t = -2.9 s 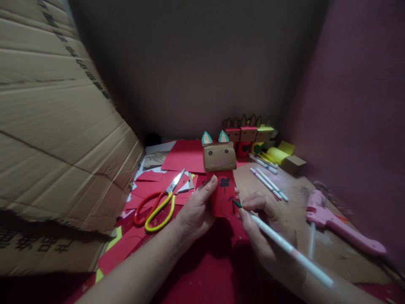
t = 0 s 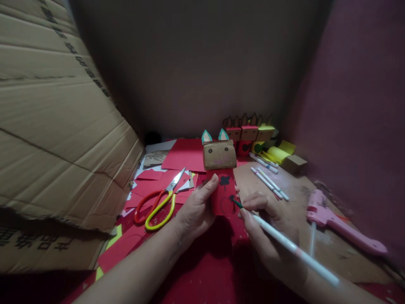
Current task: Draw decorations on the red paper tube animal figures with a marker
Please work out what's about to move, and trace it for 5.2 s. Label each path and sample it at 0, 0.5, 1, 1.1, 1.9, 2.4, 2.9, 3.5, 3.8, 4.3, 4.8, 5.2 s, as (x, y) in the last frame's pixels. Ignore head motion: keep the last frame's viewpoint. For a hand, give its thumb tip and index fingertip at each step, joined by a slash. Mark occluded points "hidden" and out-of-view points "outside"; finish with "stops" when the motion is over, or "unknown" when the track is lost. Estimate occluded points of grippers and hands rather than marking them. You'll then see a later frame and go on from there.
right hand: (245, 210)/(246, 213) (244, 211)/(246, 213) (246, 211)/(247, 213) (246, 208)/(247, 209) (247, 210)/(248, 214) (246, 210)/(248, 213) (246, 213)/(248, 220) (246, 212)/(248, 218) (245, 216)/(247, 224) (245, 213)/(248, 220) (243, 213)/(244, 215) (245, 210)/(246, 210)

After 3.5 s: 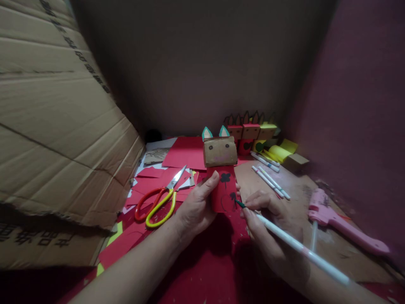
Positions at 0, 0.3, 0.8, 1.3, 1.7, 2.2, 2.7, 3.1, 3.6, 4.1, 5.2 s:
white marker with green tip: (285, 237) (285, 242) (285, 237) (282, 239) (286, 236) (279, 244) (276, 248) stops
right hand: (247, 210)/(250, 217) (247, 214)/(249, 222) (247, 211)/(250, 218) (244, 211)/(246, 213) (247, 209)/(248, 208) (253, 216)/(251, 203) (250, 221)/(248, 220) (248, 225)/(244, 225) (251, 225)/(247, 226) (251, 224)/(247, 227) (249, 223)/(244, 222)

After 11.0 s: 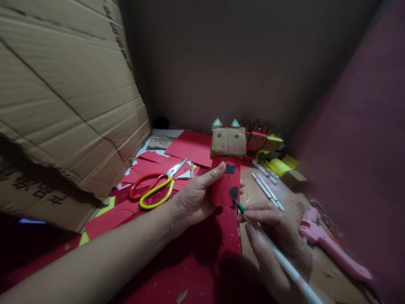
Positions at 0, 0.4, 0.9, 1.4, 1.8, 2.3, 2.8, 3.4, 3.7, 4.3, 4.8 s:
right hand: (252, 227)/(248, 224) (253, 227)/(248, 224) (251, 229)/(245, 224) (249, 230)/(245, 229) (249, 229)/(244, 226) (251, 232)/(247, 232) (248, 233)/(246, 232) (250, 228)/(247, 226) (250, 231)/(246, 233) stops

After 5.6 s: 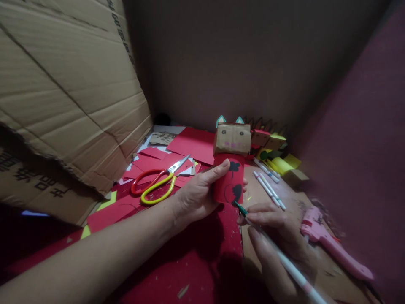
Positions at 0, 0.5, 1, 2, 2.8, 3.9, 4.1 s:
right hand: (253, 227)/(249, 226) (252, 225)/(247, 224) (250, 228)/(244, 228) (249, 227)/(245, 223) (249, 227)/(244, 222) (249, 233)/(242, 231) (251, 231)/(243, 229)

